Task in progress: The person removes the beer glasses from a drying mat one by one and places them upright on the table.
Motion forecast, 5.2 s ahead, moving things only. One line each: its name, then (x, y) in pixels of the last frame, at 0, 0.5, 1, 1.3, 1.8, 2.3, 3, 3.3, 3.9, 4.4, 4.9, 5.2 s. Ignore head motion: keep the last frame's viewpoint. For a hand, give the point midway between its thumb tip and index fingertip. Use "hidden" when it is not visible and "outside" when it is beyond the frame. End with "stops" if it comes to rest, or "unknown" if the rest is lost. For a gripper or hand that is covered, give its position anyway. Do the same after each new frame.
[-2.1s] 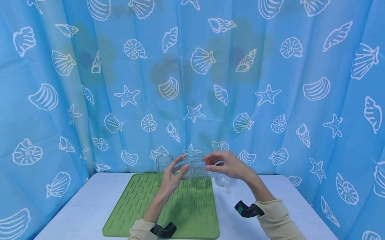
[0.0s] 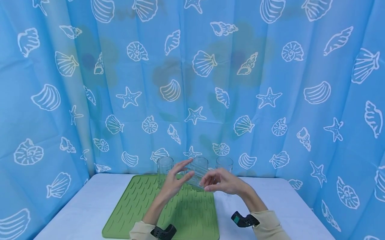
clear glass beer mug: (199, 177) (199, 177) (205, 175) (210, 170) (221, 165) (231, 159) (243, 160) (244, 163) (245, 171) stops
left hand: (196, 164) (193, 164) (182, 172) (171, 182) (154, 192) (154, 202) (154, 209) stops
right hand: (206, 184) (207, 185) (215, 182) (219, 180) (229, 173) (236, 169) (245, 168) (246, 170) (246, 176) (245, 179) stops

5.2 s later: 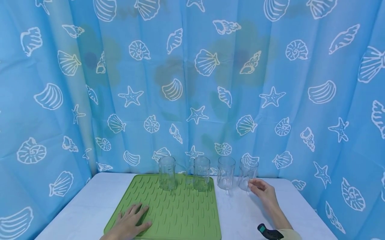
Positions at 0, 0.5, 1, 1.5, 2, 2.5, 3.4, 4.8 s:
right hand: (250, 178) (251, 178) (256, 172) (249, 166) (227, 168) (205, 175) (190, 175) (190, 173)

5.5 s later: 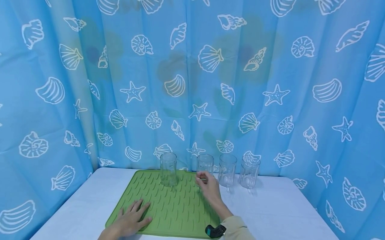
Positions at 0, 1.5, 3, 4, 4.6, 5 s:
clear glass beer mug: (205, 171) (210, 159) (213, 158) (211, 158) stops
left hand: (156, 207) (156, 207) (157, 207) (194, 167) (198, 157) (198, 156)
right hand: (199, 174) (209, 168) (218, 165) stops

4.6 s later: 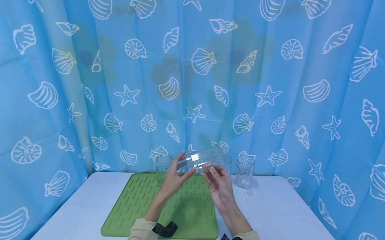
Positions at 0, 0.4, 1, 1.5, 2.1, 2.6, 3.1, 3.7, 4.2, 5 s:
clear glass beer mug: (205, 160) (204, 160) (204, 160) (201, 159) (200, 160) (200, 161) (201, 165) (203, 167) (203, 169) (214, 173)
right hand: (214, 164) (214, 165) (213, 165) (222, 161) (217, 159) (205, 165) (203, 172) (204, 175) (206, 176) (221, 179)

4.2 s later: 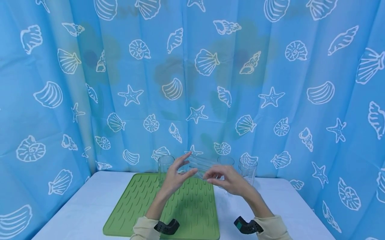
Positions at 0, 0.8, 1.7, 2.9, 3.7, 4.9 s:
clear glass beer mug: (205, 169) (217, 174) (228, 189) (229, 193) stops
left hand: (197, 159) (197, 165) (194, 183) (176, 200) (156, 212) (153, 213)
right hand: (208, 176) (224, 180) (234, 194) (235, 199) (234, 200) (240, 192)

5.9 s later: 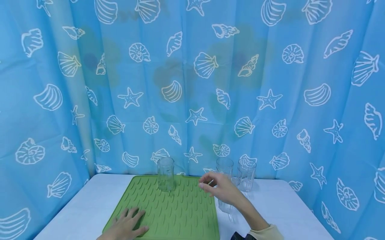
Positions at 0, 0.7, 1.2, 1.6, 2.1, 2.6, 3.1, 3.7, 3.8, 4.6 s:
clear glass beer mug: (166, 174) (166, 174) (166, 174) (166, 174) (166, 174) (166, 174) (168, 176) (170, 176) (170, 176) (173, 171)
right hand: (202, 182) (188, 183) (185, 179) (181, 177) (177, 175) (174, 176) (173, 179) (175, 180) (175, 180) (178, 175)

